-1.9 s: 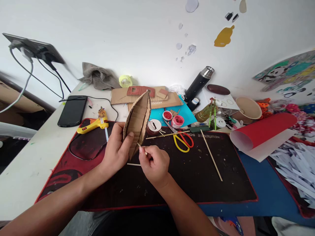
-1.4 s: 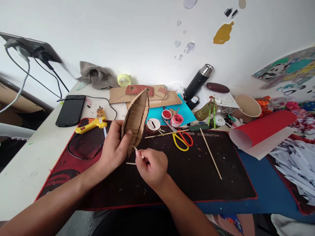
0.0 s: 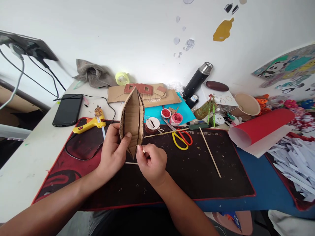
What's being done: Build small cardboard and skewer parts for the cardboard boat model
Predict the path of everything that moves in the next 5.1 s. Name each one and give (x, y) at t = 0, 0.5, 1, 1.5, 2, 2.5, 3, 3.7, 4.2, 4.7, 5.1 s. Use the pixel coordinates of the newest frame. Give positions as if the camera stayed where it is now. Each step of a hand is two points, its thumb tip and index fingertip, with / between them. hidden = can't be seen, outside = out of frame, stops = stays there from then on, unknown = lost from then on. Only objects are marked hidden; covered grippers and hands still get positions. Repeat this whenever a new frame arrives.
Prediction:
cardboard boat hull: (132, 121) (130, 119) (132, 121) (126, 120) (138, 143) (151, 131) (146, 123) (137, 117) (139, 116) (142, 118) (142, 118)
tiny wooden skewer piece: (141, 149) (134, 149) (133, 145) (122, 151) (109, 157) (128, 132) (116, 123) (113, 119) hidden hidden hidden
short wooden skewer piece: (132, 163) (132, 163) (132, 163) (132, 163) (132, 163) (132, 163) (132, 163) (132, 165) (132, 136) (130, 133) (129, 134)
left hand: (129, 132)/(125, 131) (128, 127)/(125, 125) (131, 127)/(128, 126) (125, 123)/(125, 122) (133, 142)/(137, 142) (125, 139)/(138, 117) (130, 129)/(137, 126) (128, 124)/(132, 119) (138, 128)/(135, 111) (140, 130)/(134, 114) (142, 130)/(135, 115)
right hand: (139, 146)/(140, 156) (129, 150)/(133, 149) (135, 147)/(130, 145) (138, 156)/(138, 152) (156, 133)/(153, 139) (175, 126)/(170, 138) (166, 135)/(160, 138) (141, 166)/(140, 169) (134, 140)/(136, 146) (131, 137)/(133, 143) (130, 138)/(132, 144)

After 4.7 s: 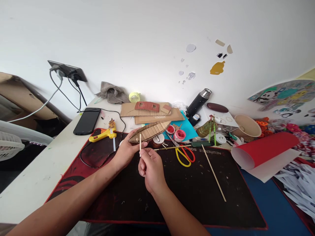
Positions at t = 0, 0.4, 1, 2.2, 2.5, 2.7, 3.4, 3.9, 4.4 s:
cardboard boat hull: (150, 132) (150, 132) (150, 132) (149, 132) (149, 132) (149, 132) (148, 132) (148, 132) (134, 116)
short wooden skewer piece: (140, 145) (139, 146) (140, 145) (140, 145) (140, 145) (140, 145) (140, 145) (139, 145) (145, 152)
left hand: (148, 143)/(143, 128) (149, 143)/(144, 129) (149, 144)/(144, 130) (149, 143)/(143, 129) (148, 143)/(142, 129) (148, 143)/(142, 128) (148, 143)/(142, 128) (148, 142)/(141, 127) (135, 120)/(135, 117)
right hand: (140, 148)/(141, 155) (140, 149)/(140, 156) (140, 148)/(140, 155) (140, 148)/(140, 156) (140, 149)/(140, 155) (140, 149)/(140, 155) (140, 148)/(140, 155) (140, 148)/(139, 155) (145, 155)/(145, 162)

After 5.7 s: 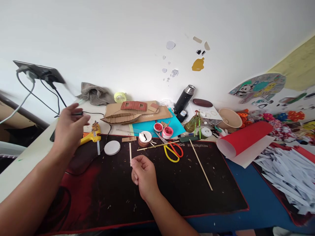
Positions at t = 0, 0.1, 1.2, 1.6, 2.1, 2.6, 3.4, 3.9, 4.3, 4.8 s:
short wooden skewer piece: (130, 154) (130, 153) (115, 137) (116, 138) (118, 139) (118, 139) (120, 140) stops
left hand: (95, 117)/(85, 105) (90, 116)/(83, 107) (120, 138)/(118, 146) (120, 139)/(120, 144) (121, 140)/(123, 143) (122, 140)/(124, 142) stops
right hand: (131, 158)/(133, 164) (130, 158)/(132, 164) (166, 134)/(166, 139) (168, 120)/(168, 121) (164, 122)/(164, 122) (163, 122)/(163, 123) (163, 124)/(162, 124) (161, 124)/(160, 123) (161, 124)/(159, 124) (163, 124)/(162, 126)

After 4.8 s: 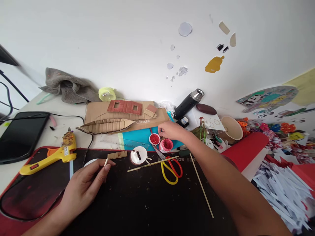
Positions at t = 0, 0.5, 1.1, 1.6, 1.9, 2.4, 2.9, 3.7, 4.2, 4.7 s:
short wooden skewer piece: (106, 163) (106, 163) (106, 162) (102, 170) (109, 173) (121, 178) (128, 183) (128, 186) (124, 178) (126, 178)
small cardboard strip: hidden (165, 129) (163, 128) (148, 161) (135, 179) (138, 173) (142, 180) (147, 174) stops
left hand: (110, 166)/(113, 166) (110, 167)/(112, 165) (110, 166)/(113, 166) (107, 172)/(110, 171) (130, 178)/(131, 185) (137, 179)/(128, 184) (142, 182)/(130, 186) (134, 184)/(130, 181) (128, 182)/(125, 170) (128, 180)/(126, 174)
right hand: (161, 133)/(160, 135) (166, 127)/(165, 127) (163, 128)/(165, 128) (146, 164)/(148, 165) (144, 174)/(132, 173) (144, 173)/(139, 166) (144, 177)/(144, 179) (150, 172)/(149, 173) (151, 172)/(151, 173) (150, 171)/(149, 172)

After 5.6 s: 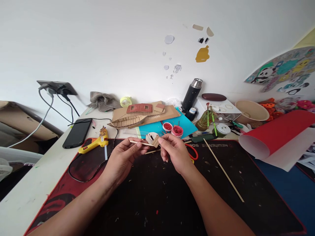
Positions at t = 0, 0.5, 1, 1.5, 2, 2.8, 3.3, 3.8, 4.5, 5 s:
short wooden skewer piece: (141, 143) (142, 144) (148, 147) (151, 150) (145, 155) (142, 158) hidden hidden hidden hidden
small cardboard strip: (156, 142) (157, 139) (157, 140) (155, 140) (157, 139) (151, 145) (150, 145) (149, 147) (150, 150) (151, 150)
left hand: (144, 143)/(142, 141) (144, 144)/(142, 142) (150, 149)/(145, 147) (152, 151)/(153, 153) (150, 148)/(151, 152) (151, 148)/(150, 151) (151, 147)/(149, 155) (149, 146)/(145, 157) (151, 149)/(146, 160) (150, 150)/(146, 161)
right hand: (158, 137)/(160, 144) (160, 136)/(161, 143) (159, 136)/(160, 143) (157, 138)/(159, 144) (160, 137)/(161, 143) (154, 142)/(156, 148) (153, 142)/(155, 149) (150, 145)/(153, 151) (151, 145)/(154, 150) (155, 140)/(154, 147)

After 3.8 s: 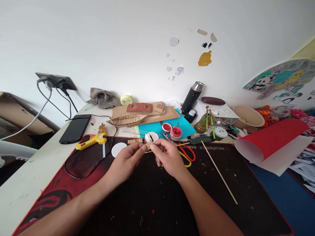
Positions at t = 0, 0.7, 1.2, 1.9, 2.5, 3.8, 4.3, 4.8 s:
short wooden skewer piece: hidden hidden hidden hidden hidden (141, 140) (137, 145) (137, 148)
left hand: (149, 145)/(143, 156) (150, 148)/(144, 159) (150, 150)/(144, 161) (148, 149)/(144, 158) (147, 142)/(140, 155) (141, 137)/(143, 145) (148, 143)/(144, 150) (151, 148)/(143, 154)
right hand: (150, 144)/(152, 151) (150, 145)/(153, 150) (155, 139)/(153, 146) (155, 139)/(153, 146) (154, 142)/(157, 149) (154, 143)/(155, 148) (152, 144)/(154, 148) (149, 146)/(151, 151)

